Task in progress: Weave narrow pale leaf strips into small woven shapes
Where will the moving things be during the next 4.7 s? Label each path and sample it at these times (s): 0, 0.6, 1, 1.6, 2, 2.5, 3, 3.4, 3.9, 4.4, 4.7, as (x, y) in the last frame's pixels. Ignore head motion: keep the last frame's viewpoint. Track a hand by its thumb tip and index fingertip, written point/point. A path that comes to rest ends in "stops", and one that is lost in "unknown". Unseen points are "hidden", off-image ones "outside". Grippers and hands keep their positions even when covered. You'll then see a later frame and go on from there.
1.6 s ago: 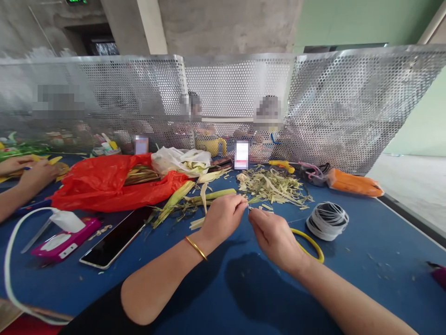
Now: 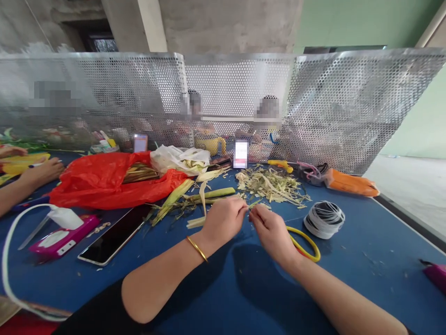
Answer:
bunch of pale leaf strips: (201, 222) (216, 242) (215, 248) (228, 240) (233, 241) (232, 240) (234, 240) (229, 243) (227, 254) (230, 249) (228, 250)
left hand: (245, 208)/(246, 215) (251, 206)/(251, 214) (247, 213)/(249, 221) (249, 208)/(249, 209) (250, 209)/(253, 211) (247, 207)/(249, 209) (249, 208)/(252, 210) (251, 212)/(248, 205) (251, 210)/(255, 211) (248, 211)/(250, 216) (247, 216)/(248, 221)
right hand: (251, 214)/(254, 225) (251, 208)/(252, 216) (253, 217)/(252, 228) (250, 219)/(244, 217) (246, 218)/(243, 222) (250, 212)/(247, 218) (248, 213)/(250, 221) (253, 213)/(255, 219) (250, 213)/(252, 219) (254, 213)/(252, 217) (251, 223)/(249, 229)

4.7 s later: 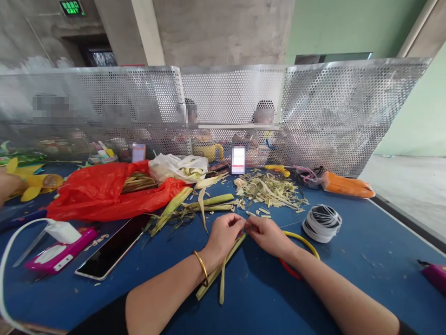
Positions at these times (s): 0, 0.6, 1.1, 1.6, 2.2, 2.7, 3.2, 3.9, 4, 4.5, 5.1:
bunch of pale leaf strips: (227, 258) (221, 265) (220, 266) (220, 268) (221, 268) (219, 268) (220, 267) (220, 267) (221, 266) (221, 266) (222, 262)
left hand: (245, 222)/(247, 227) (243, 228)/(244, 233) (248, 233)/(244, 238) (249, 240)/(247, 243) (251, 239)/(252, 243) (250, 242)/(253, 245) (252, 235)/(253, 242) (252, 232)/(251, 242) (253, 232)/(251, 241) (253, 232)/(250, 240) (250, 235)/(248, 233)
right hand: (249, 229)/(248, 235) (254, 233)/(248, 230) (253, 228)/(253, 233) (248, 229)/(248, 233) (246, 224)/(251, 229) (245, 226)/(250, 231) (253, 215)/(252, 222) (256, 230)/(254, 236) (257, 231)/(253, 235) (256, 229)/(253, 235) (257, 231)/(248, 225)

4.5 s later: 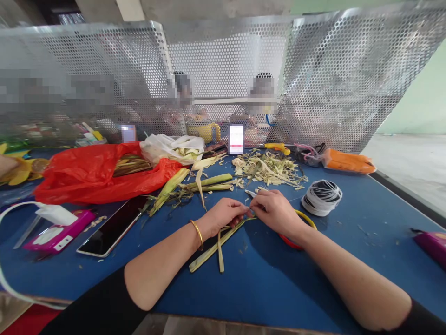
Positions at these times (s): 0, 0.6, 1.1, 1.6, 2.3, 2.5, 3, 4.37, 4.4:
left hand: (252, 209)/(250, 217) (250, 212)/(247, 210) (241, 211)/(246, 210) (241, 207)/(245, 209) (245, 205)/(249, 207) (246, 204)/(249, 208) (231, 198)/(233, 204) (246, 204)/(245, 207) (247, 205)/(246, 207)
right hand: (256, 206)/(253, 212) (257, 208)/(248, 202) (255, 211)/(242, 204) (253, 211)/(244, 205) (251, 209)/(251, 212) stops

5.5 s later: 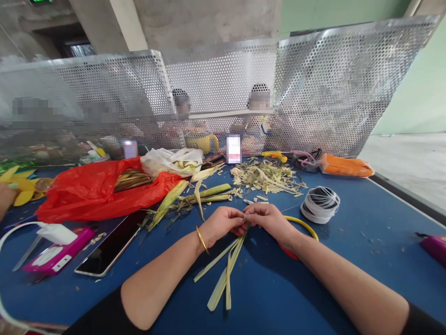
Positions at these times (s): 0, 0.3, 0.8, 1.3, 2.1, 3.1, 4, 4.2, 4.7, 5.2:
left hand: (252, 221)/(248, 224) (253, 223)/(250, 225) (248, 212)/(245, 222) (248, 215)/(243, 224) (248, 213)/(243, 220) (248, 211)/(248, 218) (252, 219)/(250, 225) (253, 220)/(249, 226) (248, 213)/(246, 212) (248, 211)/(244, 212)
right hand: (244, 217)/(247, 223) (244, 216)/(243, 219) (250, 217)/(246, 218) (247, 216)/(245, 222) (246, 219)/(244, 221) (241, 219)/(247, 224) (240, 211)/(240, 212) (240, 211)/(245, 216) (248, 204)/(251, 209) (245, 215)/(250, 222)

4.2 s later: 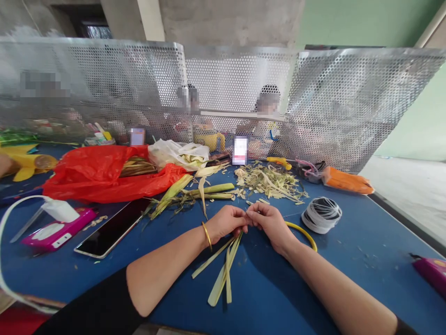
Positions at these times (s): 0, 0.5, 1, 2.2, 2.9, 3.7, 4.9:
left hand: (256, 222)/(251, 227) (252, 214)/(249, 213) (253, 212)/(248, 213) (256, 220)/(250, 222) (253, 220)/(247, 218) (251, 220)/(245, 216) (244, 213)/(250, 214)
right hand: (245, 212)/(249, 217) (254, 205)/(255, 211) (248, 216)/(253, 223) (255, 216)/(248, 207) (251, 220)/(253, 224) (254, 221)/(249, 208) (249, 217)/(244, 213)

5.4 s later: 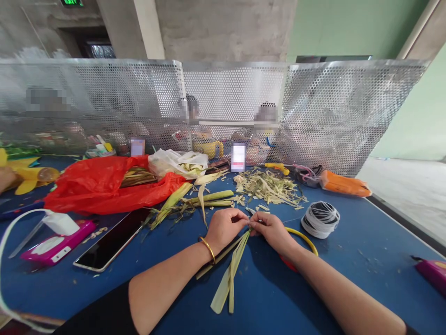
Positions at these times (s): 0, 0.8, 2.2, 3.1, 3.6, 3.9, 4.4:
bunch of pale leaf strips: (234, 260) (231, 251) (237, 245) (227, 195) (220, 182) (219, 180) (227, 182)
scissors with red and yellow handles: (289, 237) (289, 237) (289, 237) (280, 233) (276, 206) (253, 195) (258, 204)
left hand: (248, 221)/(249, 223) (237, 215)/(236, 219) (258, 220)/(255, 225) (247, 182)/(239, 189) (233, 176)/(223, 185) (230, 175)/(219, 184) (234, 181)/(229, 192)
right hand: (248, 223)/(250, 228) (253, 216)/(253, 221) (259, 210)/(259, 216) (294, 248)/(280, 232) (274, 219)/(266, 210) (265, 192)/(246, 201) (263, 198)/(242, 211)

